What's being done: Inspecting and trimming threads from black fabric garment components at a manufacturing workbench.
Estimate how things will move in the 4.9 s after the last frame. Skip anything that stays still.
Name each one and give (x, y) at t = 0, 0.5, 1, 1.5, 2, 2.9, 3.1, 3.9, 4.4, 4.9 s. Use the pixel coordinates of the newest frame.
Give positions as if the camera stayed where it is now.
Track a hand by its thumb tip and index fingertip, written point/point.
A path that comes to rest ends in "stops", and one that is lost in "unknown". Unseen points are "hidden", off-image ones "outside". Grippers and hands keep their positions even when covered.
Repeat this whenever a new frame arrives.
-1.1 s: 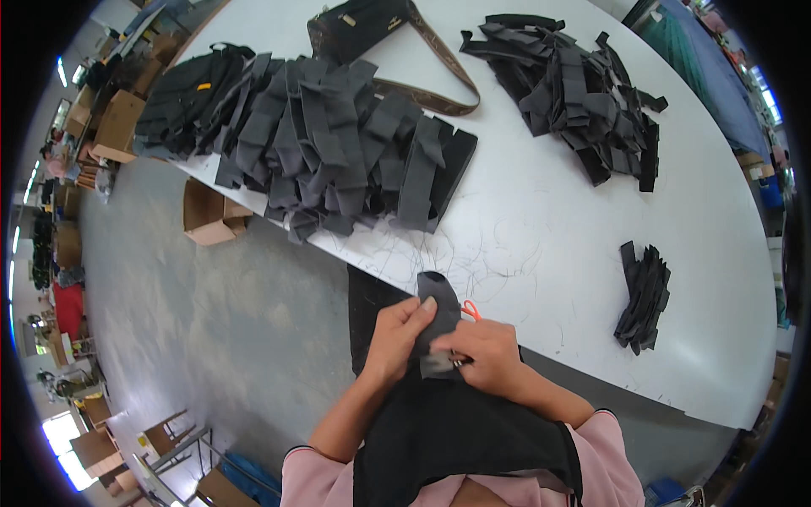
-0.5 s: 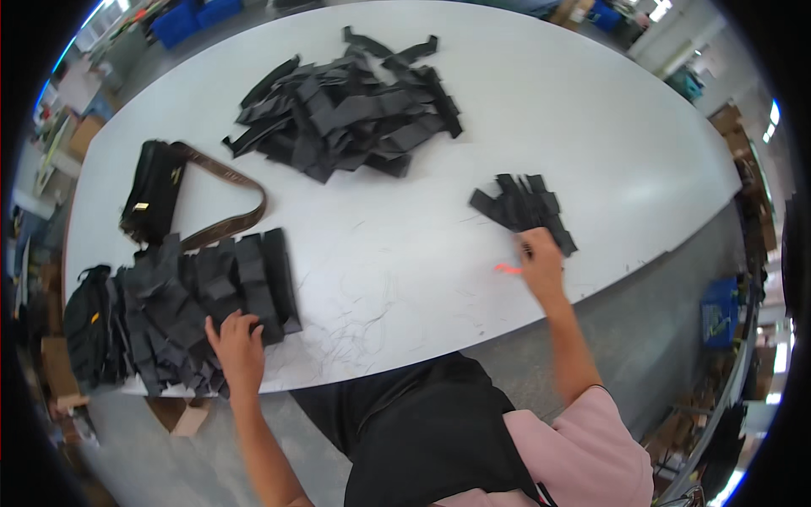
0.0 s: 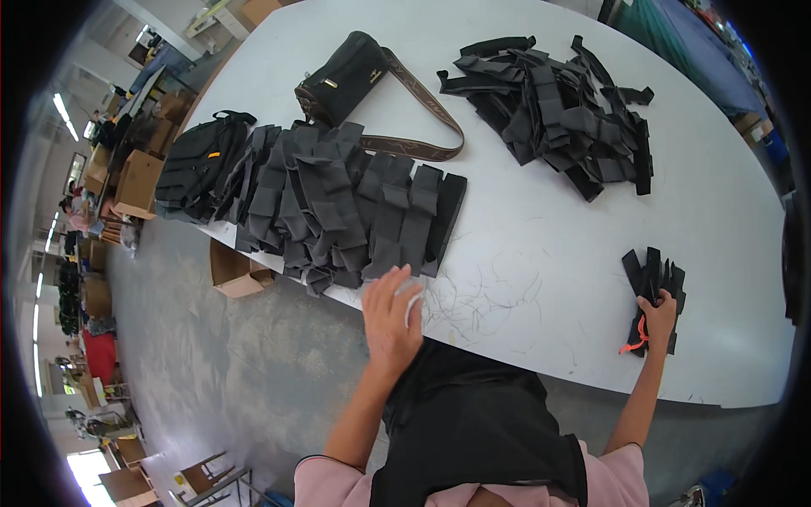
thread snips with orange loop: (645, 330) (541, 335) (488, 331) (502, 305) (496, 292) (502, 323) (478, 338) (476, 344) stops
dark gray fabric strip: (654, 294) (532, 299) (474, 289) (473, 308) (478, 291) (448, 343) (444, 347) (447, 355) (443, 360) (441, 365)
left hand: (416, 301)/(419, 286) (502, 323)/(492, 281) (472, 310)/(464, 284) (459, 312)/(460, 293) (469, 297)/(466, 283) (428, 300)/(445, 320) (426, 306)/(443, 322) (434, 312)/(447, 331) (436, 319)/(448, 336) (439, 326)/(449, 343)
right hand: (643, 300)/(661, 292) (537, 316)/(540, 293) (484, 312)/(488, 291) (493, 309)/(488, 284) (491, 296)/(491, 266) (479, 336)/(486, 308) (474, 343)/(474, 315) (476, 346)/(468, 331) (476, 350)/(469, 336) (484, 358)/(463, 352)

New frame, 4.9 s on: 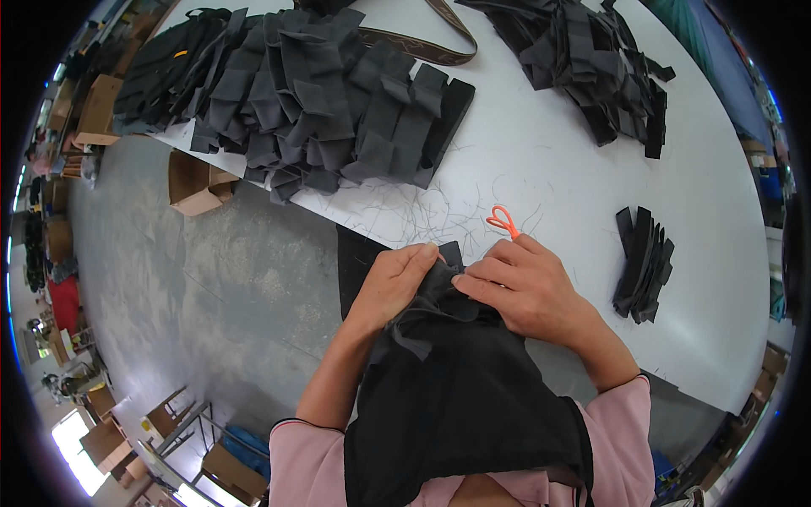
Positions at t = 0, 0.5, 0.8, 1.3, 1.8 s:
dark gray fabric strip: (437, 294) (439, 295) (441, 297) (444, 283) (456, 249)
left hand: (434, 245)/(441, 267) (436, 248)/(443, 270) (439, 248)/(445, 272) (434, 240)/(440, 261) (438, 222)/(440, 232)
right hand: (489, 289)/(467, 280) (482, 294)/(468, 285) (484, 296)/(470, 287) (483, 291)/(482, 268) (483, 280)/(486, 278)

